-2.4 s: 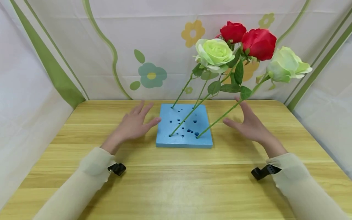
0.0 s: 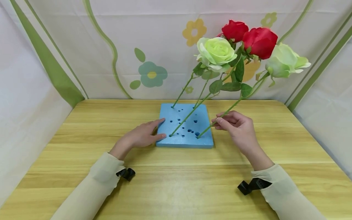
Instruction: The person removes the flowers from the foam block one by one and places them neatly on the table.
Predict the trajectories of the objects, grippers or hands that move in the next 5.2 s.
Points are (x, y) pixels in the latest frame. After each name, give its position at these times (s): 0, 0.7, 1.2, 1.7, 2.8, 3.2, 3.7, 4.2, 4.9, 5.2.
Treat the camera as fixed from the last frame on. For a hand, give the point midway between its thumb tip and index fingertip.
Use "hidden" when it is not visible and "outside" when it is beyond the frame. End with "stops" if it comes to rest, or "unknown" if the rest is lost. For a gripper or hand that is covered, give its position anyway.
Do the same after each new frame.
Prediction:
pale green rose with stem: (244, 98) (247, 95) (250, 96) (246, 101) (238, 117) (238, 119) stops
right hand: (218, 119) (223, 116) (233, 111) (239, 112) (236, 123) (238, 126) (239, 128) (240, 129) (243, 124) (238, 120)

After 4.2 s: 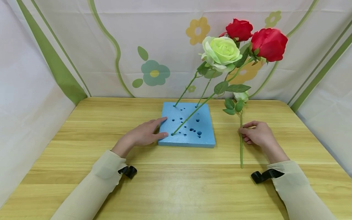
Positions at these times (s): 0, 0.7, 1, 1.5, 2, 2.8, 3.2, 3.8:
right hand: (242, 129) (245, 124) (241, 120) (229, 119) (215, 123) (198, 124) (194, 124) (193, 118)

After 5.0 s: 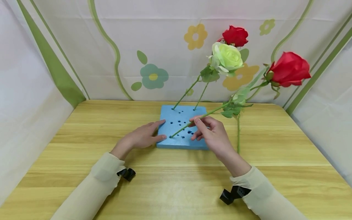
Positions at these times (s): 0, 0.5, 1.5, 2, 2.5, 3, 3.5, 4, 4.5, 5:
red rose with stem: (223, 107) (223, 107) (224, 106) (224, 105) (225, 104) (234, 99) (232, 105) (231, 113) (228, 122) (225, 128)
right hand: (192, 121) (193, 121) (195, 119) (195, 119) (196, 118) (219, 110) (226, 110) (230, 111) (227, 117) (224, 125)

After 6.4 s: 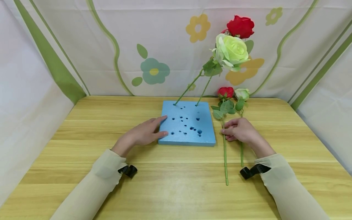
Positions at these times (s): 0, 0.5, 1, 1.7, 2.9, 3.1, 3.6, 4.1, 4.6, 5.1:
red rose with stem: (224, 130) (224, 130) (225, 118) stops
pale green rose with stem: (202, 72) (202, 72) (202, 72) (202, 72) (202, 72) (202, 72) (197, 72) (201, 80) (207, 80) (206, 79)
right hand: (223, 129) (224, 128) (224, 126) (222, 114) (191, 90) (191, 90) (189, 84) (188, 86) (194, 85) (191, 86)

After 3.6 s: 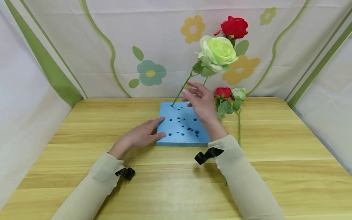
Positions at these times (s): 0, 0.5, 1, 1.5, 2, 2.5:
pale green rose with stem: (193, 73) (197, 81) (203, 80) stops

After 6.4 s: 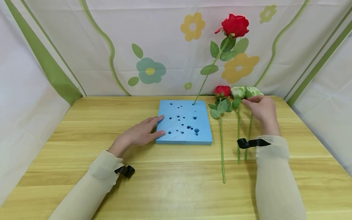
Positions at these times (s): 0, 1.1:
right hand: (247, 99) (219, 89)

